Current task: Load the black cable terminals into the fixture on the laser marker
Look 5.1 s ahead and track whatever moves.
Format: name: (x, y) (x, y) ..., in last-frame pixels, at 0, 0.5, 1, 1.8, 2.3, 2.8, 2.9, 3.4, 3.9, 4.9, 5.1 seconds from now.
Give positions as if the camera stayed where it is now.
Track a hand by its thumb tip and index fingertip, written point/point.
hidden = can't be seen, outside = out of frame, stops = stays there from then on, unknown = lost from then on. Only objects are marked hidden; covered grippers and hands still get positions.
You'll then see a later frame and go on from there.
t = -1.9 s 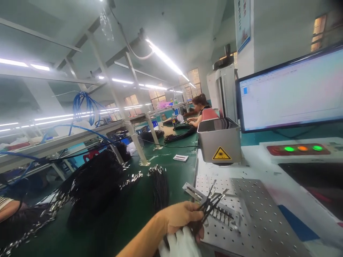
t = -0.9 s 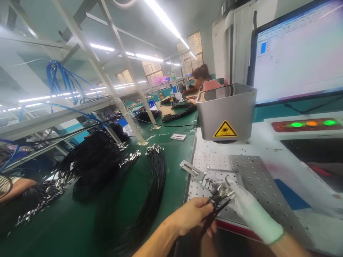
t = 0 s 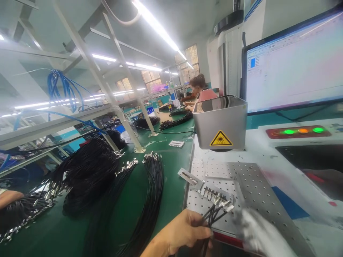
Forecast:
handful of black cables with metal terminals: (213, 216) (218, 226) (210, 204) (208, 207) (206, 197) (206, 199) (206, 200) (210, 201) (213, 201) (209, 199) (206, 198)
left hand: (215, 233)/(209, 237) (184, 168)/(176, 177) (215, 206)/(207, 215) (217, 222)/(209, 215) (211, 211)/(207, 210) (216, 207)/(212, 210) (214, 206)/(211, 209) (214, 208)/(213, 212) (216, 211)/(215, 214) (216, 207)/(212, 209) (212, 204)/(208, 207)

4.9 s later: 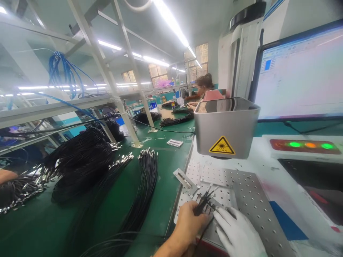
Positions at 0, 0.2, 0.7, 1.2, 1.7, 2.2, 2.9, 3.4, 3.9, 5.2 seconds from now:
handful of black cables with metal terminals: (201, 206) (198, 205) (199, 208) (203, 211) (202, 212) (199, 207) hidden hidden (195, 210) (198, 214)
left hand: (207, 216)/(203, 217) (203, 212)/(199, 215) (202, 219)/(197, 217) (202, 223)/(198, 224) (203, 225)/(199, 224) (197, 212)/(193, 211) unknown
right hand: (222, 224)/(214, 212) (222, 224)/(214, 212) (220, 223)/(214, 212) (222, 225)/(214, 212) (221, 222)/(210, 210) (221, 222)/(209, 210) (221, 222)/(210, 209) (218, 221)/(207, 208) (218, 220)/(206, 207) (216, 213)/(202, 204)

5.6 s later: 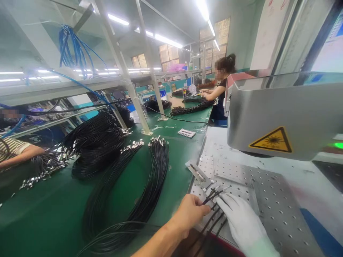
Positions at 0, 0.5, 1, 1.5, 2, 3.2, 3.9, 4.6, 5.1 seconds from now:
handful of black cables with metal terminals: (211, 208) (210, 207) (211, 207) (211, 206) (211, 205) (208, 210) (210, 209) (209, 209) (220, 210)
left hand: (212, 208)/(202, 210) (209, 209)/(203, 211) (210, 211)/(202, 214) (206, 199)/(202, 205) (201, 203)/(199, 205) (201, 202)/(201, 201) (198, 205)/(203, 201) (198, 202)/(203, 203) (214, 211)/(220, 203)
right hand: (230, 210)/(217, 199) (231, 211)/(217, 198) (230, 211)/(217, 199) (229, 211)/(216, 198) (230, 210)/(216, 198) (229, 209)/(213, 196) (230, 209)/(213, 197) (225, 202)/(211, 195) (229, 194)/(212, 179)

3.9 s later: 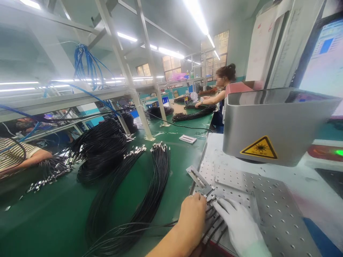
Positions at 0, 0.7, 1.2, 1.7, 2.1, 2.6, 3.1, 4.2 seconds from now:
handful of black cables with metal terminals: (210, 216) (210, 216) (220, 217) (220, 219) (223, 217) (223, 217) (215, 214) (219, 215)
left hand: (199, 211)/(203, 208) (198, 208)/(204, 210) (214, 218)/(221, 210) (212, 219)/(222, 211) (221, 219)/(224, 213) (222, 218)/(224, 214) (203, 202)/(209, 206) (210, 215)/(208, 207)
right hand: (231, 216)/(214, 204) (225, 209)/(212, 202) (229, 200)/(212, 185) (234, 194)/(227, 189) (236, 210)/(233, 204) (229, 193)/(229, 198) (218, 191)/(222, 193) (218, 193)/(219, 197)

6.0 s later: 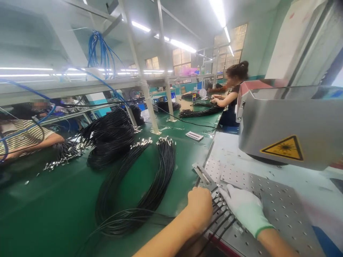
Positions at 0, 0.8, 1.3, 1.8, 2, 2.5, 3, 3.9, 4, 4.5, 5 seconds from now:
handful of black cables with metal terminals: (218, 215) (218, 214) (219, 212) (217, 214) (219, 212) (220, 211) (219, 207) (216, 206) (215, 203) (216, 202) (213, 204)
left hand: (208, 203)/(207, 201) (209, 203)/(208, 199) (208, 204)/(211, 201) (208, 199)/(211, 199) (210, 202)/(211, 204) (210, 208)/(212, 203) (212, 208)/(213, 208) (212, 212)/(213, 213) (212, 209)/(213, 210) (213, 214)/(217, 213) (215, 214)/(217, 215)
right hand: (222, 188)/(228, 194) (221, 189)/(224, 192) (221, 187)/(223, 191) (219, 187)/(223, 188) (220, 185)/(223, 188) (219, 184)/(223, 191) stops

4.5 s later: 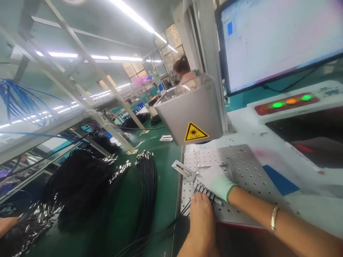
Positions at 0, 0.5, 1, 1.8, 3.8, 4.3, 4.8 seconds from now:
handful of black cables with metal terminals: (202, 194) (201, 196) (200, 194) (195, 197) (199, 205) (208, 198) (217, 190)
hinged slotted metal fixture: (200, 183) (200, 183) (200, 183) (200, 183) (206, 187) (213, 177) (213, 172)
left hand: (201, 207)/(206, 203) (205, 205)/(208, 205) (205, 204)/(208, 200) (203, 206)/(208, 194) (191, 235)/(185, 212) unknown
right hand: (198, 176)/(204, 178) (196, 176)/(204, 178) (196, 179)/(205, 178) (197, 179)/(204, 177) (218, 203)/(212, 195) (236, 186)/(223, 179) (241, 179)/(223, 173)

